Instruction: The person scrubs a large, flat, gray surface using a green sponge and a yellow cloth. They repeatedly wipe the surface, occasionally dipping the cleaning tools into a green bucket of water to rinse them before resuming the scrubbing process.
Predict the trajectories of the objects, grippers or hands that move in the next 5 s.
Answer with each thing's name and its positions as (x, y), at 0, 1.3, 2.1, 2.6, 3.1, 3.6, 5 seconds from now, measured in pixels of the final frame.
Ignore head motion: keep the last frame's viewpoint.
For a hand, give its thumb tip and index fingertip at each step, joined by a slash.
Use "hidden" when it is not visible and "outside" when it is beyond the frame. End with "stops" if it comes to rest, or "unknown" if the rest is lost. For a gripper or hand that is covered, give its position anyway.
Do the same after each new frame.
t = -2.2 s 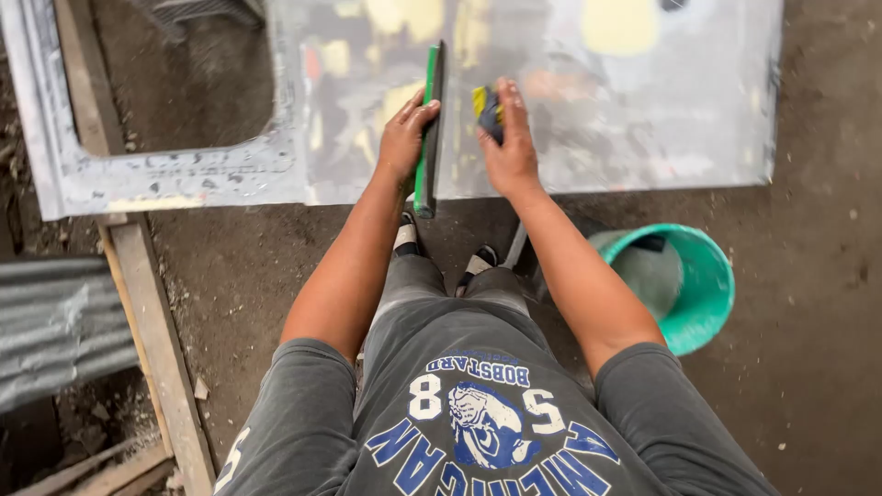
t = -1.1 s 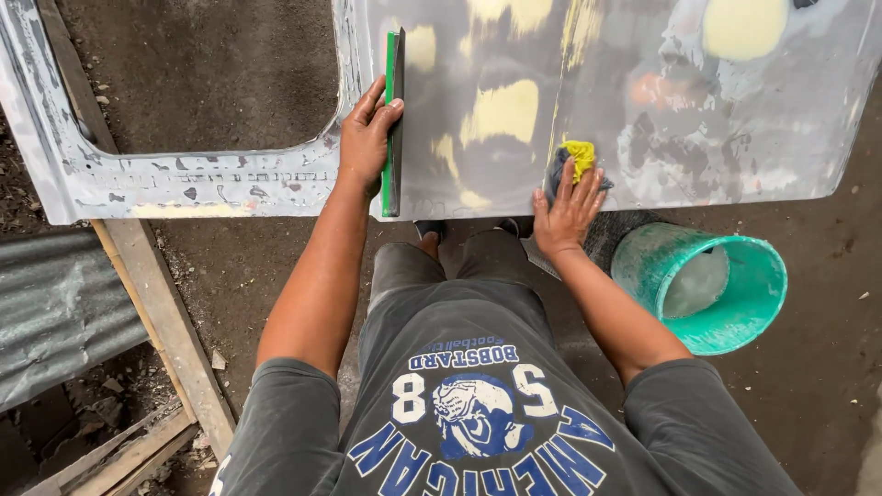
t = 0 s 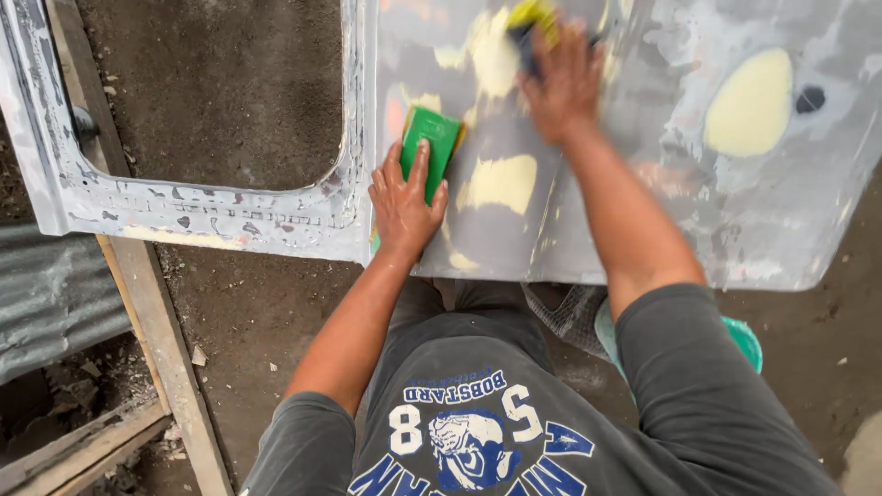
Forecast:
green sanding block: (427, 154) (381, 167) (444, 118) (434, 90) (435, 95) (443, 115) (427, 131)
yellow and gray cloth: (540, 36) hidden outside (532, 119) (502, 92) outside (511, 116)
left hand: (441, 187)/(424, 142) (404, 197)/(367, 162) (456, 153)/(437, 109) (452, 122)/(427, 78) (455, 125)/(427, 80) (460, 147)/(436, 104) (446, 160)/(426, 119)
right hand: (519, 79)/(538, 29) outside outside (536, 159)/(539, 110) (494, 141)/(507, 89) outside (500, 153)/(513, 105)

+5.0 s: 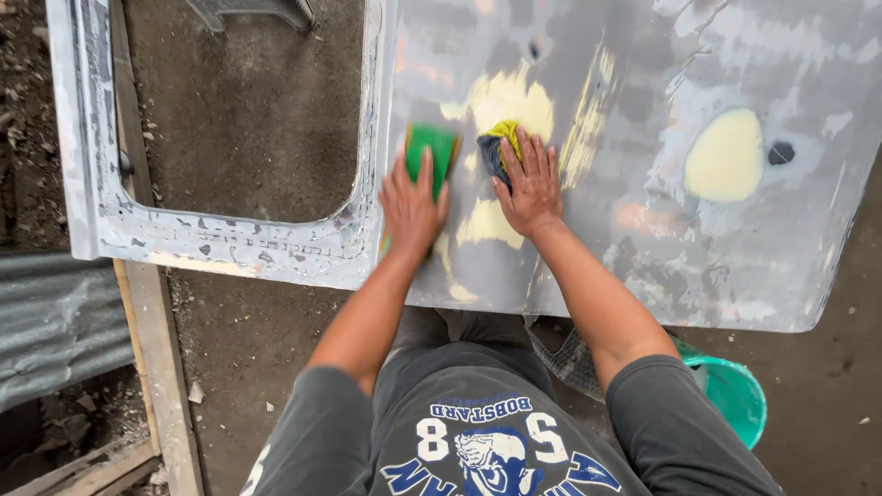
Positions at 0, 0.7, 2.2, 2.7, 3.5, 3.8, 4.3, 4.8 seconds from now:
green sanding block: (427, 163) (423, 116) (425, 131) (423, 98) (423, 155) (423, 76) (425, 61) (421, 89)
yellow and gray cloth: (502, 150) (501, 130) (503, 110) stops
left hand: (444, 189)/(426, 152) (440, 141)/(419, 100) (441, 163)/(421, 120) (442, 130)/(419, 84) (441, 186)/(421, 144) (442, 111)/(416, 65) (442, 96)/(418, 48) (439, 119)/(415, 74)
right hand: (493, 182)/(503, 141) (494, 159)/(504, 118) (497, 141)/(504, 98) stops

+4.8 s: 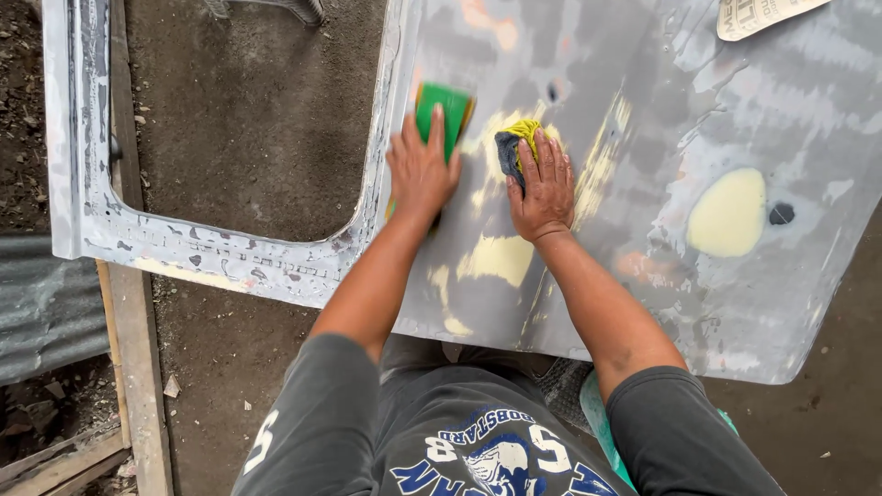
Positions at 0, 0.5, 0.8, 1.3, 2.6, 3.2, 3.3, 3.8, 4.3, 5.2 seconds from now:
green sanding block: (441, 121) (438, 156) (443, 113) (449, 95) (439, 130) (439, 133) (433, 179) (439, 131) (447, 101) (434, 193)
left hand: (456, 152)/(436, 107) (452, 188)/(435, 144) (460, 149)/(439, 102) (463, 128)/(444, 79) (454, 163)/(434, 117) (453, 166)/(433, 119) (446, 211)/(428, 168) (455, 163)/(434, 117) (461, 138)/(440, 90) (447, 222)/(430, 181)

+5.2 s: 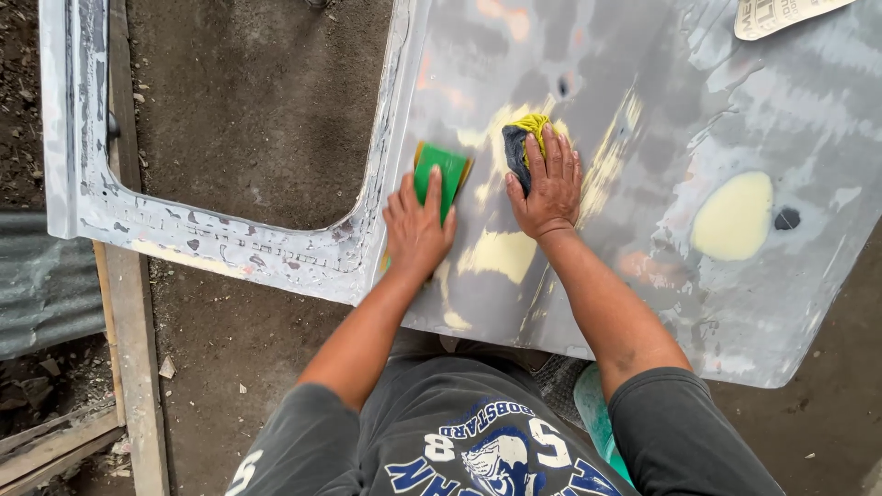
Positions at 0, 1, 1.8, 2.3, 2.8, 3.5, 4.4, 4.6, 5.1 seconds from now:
green sanding block: (438, 182) (453, 122) (438, 208) (448, 131) (453, 92) (446, 91) (441, 188) (454, 93) (445, 157)
left hand: (451, 212)/(435, 169) (468, 157)/(448, 107) (446, 231)/(434, 182) (461, 167)/(443, 118) (468, 130)/(449, 79) (461, 129)/(440, 78) (453, 215)/(440, 168) (467, 128)/(449, 76) (458, 190)/(442, 143)

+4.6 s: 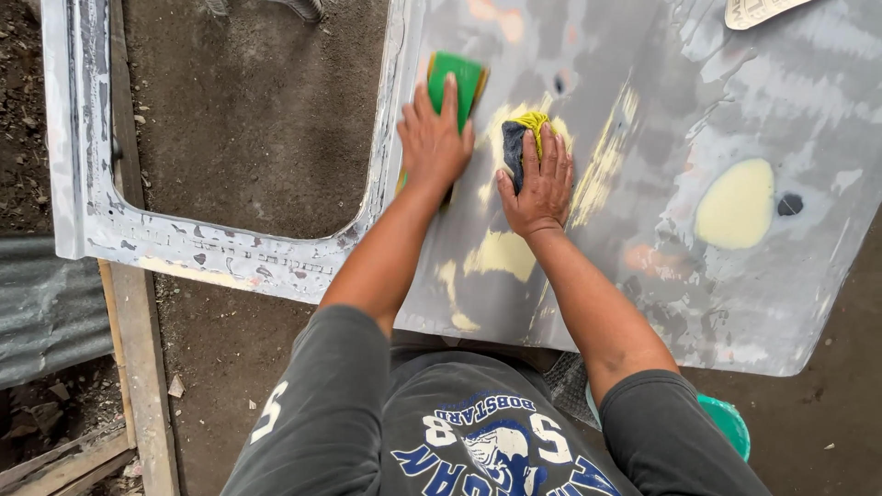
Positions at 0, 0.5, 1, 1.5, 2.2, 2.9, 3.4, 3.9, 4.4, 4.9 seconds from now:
green sanding block: (453, 91) (447, 154) (436, 174) (445, 129) (439, 160) (445, 176) (453, 106) (453, 52) (457, 110) (453, 197)
left hand: (468, 125)/(448, 74) (462, 187)/(444, 141) (451, 203)/(433, 157) (458, 165)/(438, 117) (454, 197)/(436, 149) (458, 205)/(441, 158) (468, 143)/(448, 93) (471, 98)/(447, 46) (472, 144)/(453, 95) (463, 225)/(450, 178)

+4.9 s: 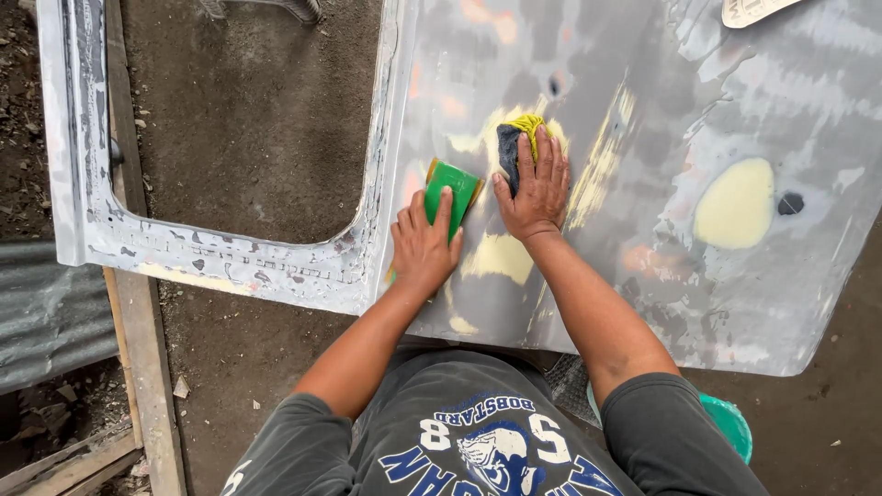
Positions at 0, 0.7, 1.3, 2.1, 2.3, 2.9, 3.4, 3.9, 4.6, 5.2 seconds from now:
green sanding block: (449, 198) (444, 195) (441, 198) (441, 134) (441, 104) (446, 85) (446, 134) (442, 195) (444, 199) (438, 206)
left hand: (459, 226)/(446, 179) (452, 230)/(441, 184) (449, 230)/(438, 184) (453, 169)/(436, 122) (454, 146)/(436, 94) (461, 124)/(441, 72) (458, 168)/(441, 119) (450, 231)/(438, 186) (453, 227)/(442, 182) (447, 235)/(435, 188)

